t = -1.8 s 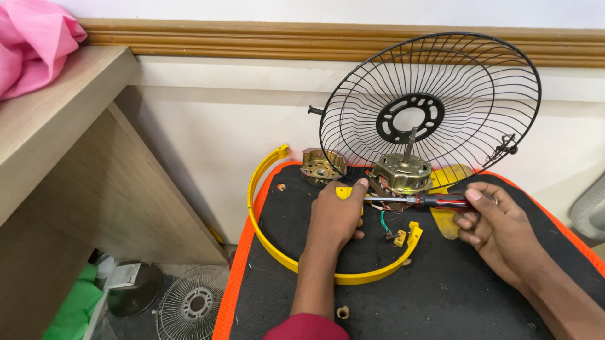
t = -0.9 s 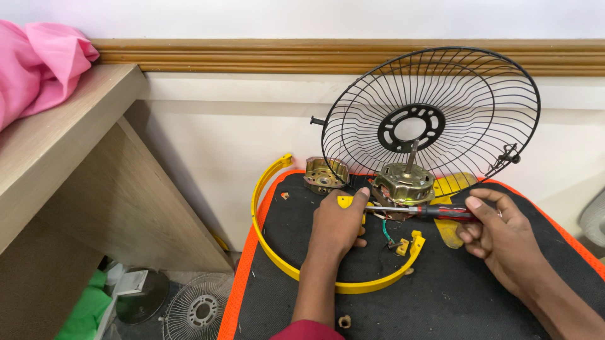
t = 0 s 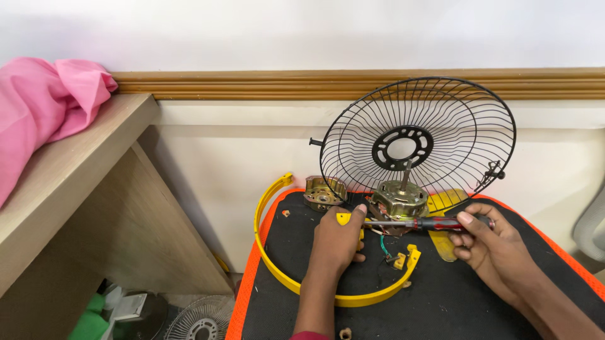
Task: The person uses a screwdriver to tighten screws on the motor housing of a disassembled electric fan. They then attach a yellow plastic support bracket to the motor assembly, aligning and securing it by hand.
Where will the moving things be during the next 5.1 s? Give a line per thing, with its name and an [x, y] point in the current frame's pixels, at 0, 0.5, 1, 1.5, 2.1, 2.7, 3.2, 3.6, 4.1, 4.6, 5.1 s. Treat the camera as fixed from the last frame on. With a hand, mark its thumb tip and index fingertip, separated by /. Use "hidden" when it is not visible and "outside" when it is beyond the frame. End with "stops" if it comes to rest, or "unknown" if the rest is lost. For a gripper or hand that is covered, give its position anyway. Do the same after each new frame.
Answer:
right hand: [469, 217]/[466, 215] [468, 221]/[463, 219] [466, 225]/[455, 214] [468, 214]/[462, 229] [467, 212]/[465, 228] [465, 218]/[452, 228] [467, 218]/[458, 218] [463, 218]/[458, 229] [465, 227]/[456, 223] [463, 228]/[457, 225] [474, 215]/[452, 218]

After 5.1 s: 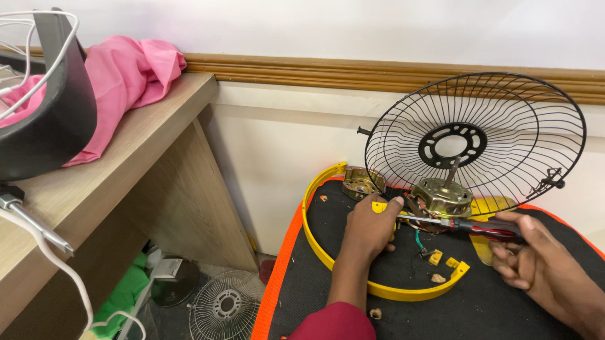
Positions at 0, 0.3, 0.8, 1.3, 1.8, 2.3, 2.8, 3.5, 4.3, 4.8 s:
right hand: [524, 222]/[498, 224] [518, 230]/[510, 229] [519, 226]/[501, 235] [512, 224]/[502, 227] [516, 227]/[506, 229] [503, 223]/[484, 227] [509, 221]/[499, 227] [507, 214]/[480, 227] [518, 228]/[509, 234] [517, 227]/[508, 229]

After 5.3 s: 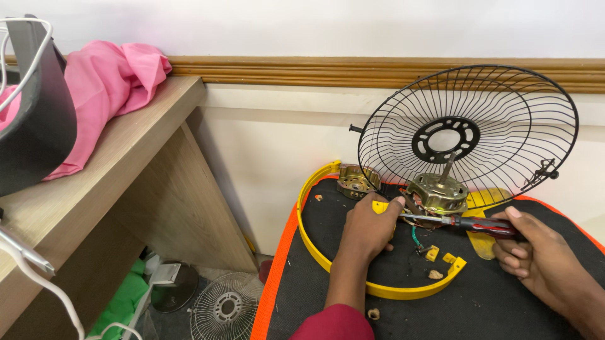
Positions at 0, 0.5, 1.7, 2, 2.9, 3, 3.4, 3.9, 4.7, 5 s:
right hand: [513, 211]/[492, 224] [507, 216]/[495, 229] [511, 214]/[497, 223] [509, 214]/[491, 223] [499, 211]/[480, 220] [506, 214]/[494, 216] [503, 214]/[486, 225] [515, 221]/[507, 220] [504, 213]/[496, 228] [509, 206]/[487, 221]

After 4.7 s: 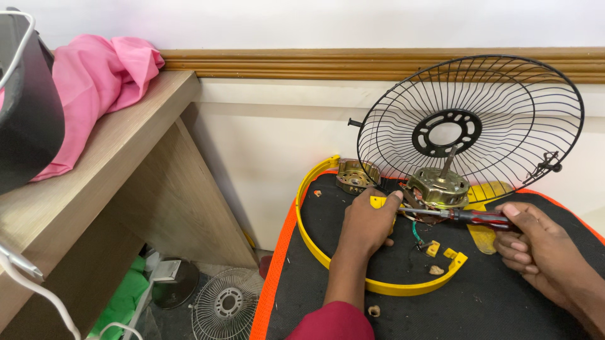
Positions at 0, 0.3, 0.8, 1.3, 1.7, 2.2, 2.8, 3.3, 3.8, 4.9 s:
right hand: [506, 207]/[497, 222] [511, 200]/[489, 214] [501, 202]/[506, 231] [507, 209]/[499, 222] [512, 212]/[503, 218] [515, 209]/[503, 220] [514, 213]/[505, 221] [513, 213]/[504, 217] [514, 212]/[504, 221] [516, 217]/[511, 215]

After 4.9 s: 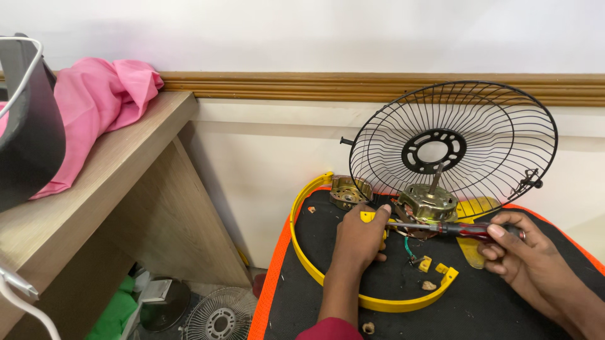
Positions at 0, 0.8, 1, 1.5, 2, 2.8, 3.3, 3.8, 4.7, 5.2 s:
small yellow plastic bracket: [369, 217] [369, 219] [368, 218] [367, 218] [369, 218] [368, 218] [370, 220] [369, 219] [368, 218] [381, 244]
right hand: [502, 232]/[497, 230] [492, 223]/[487, 249] [493, 218]/[477, 231] [490, 225]/[480, 243] [486, 227]/[480, 234] [490, 225]/[489, 234] [491, 226]/[489, 231] [493, 218]/[478, 233] [495, 222]/[486, 232] [497, 233]/[489, 234]

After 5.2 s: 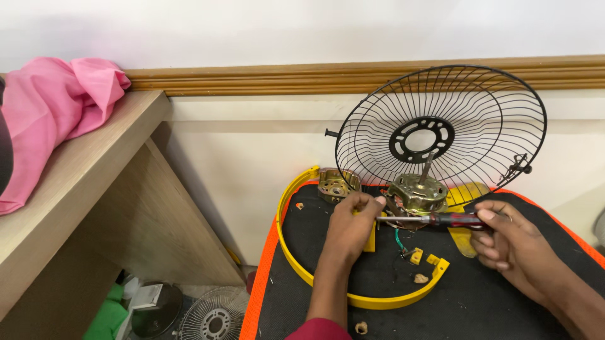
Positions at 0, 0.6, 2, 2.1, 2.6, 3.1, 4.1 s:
left hand: [383, 194]/[377, 207] [359, 178]/[373, 205] [365, 182]/[376, 211] [361, 182]/[374, 210] [362, 181]/[375, 212] [363, 182]/[376, 212] [356, 181]/[372, 211]
right hand: [487, 215]/[479, 217] [486, 208]/[473, 208] [484, 207]/[472, 222] [489, 211]/[481, 218] [488, 211]/[483, 209] [488, 212]/[484, 205] [493, 205]/[475, 214]

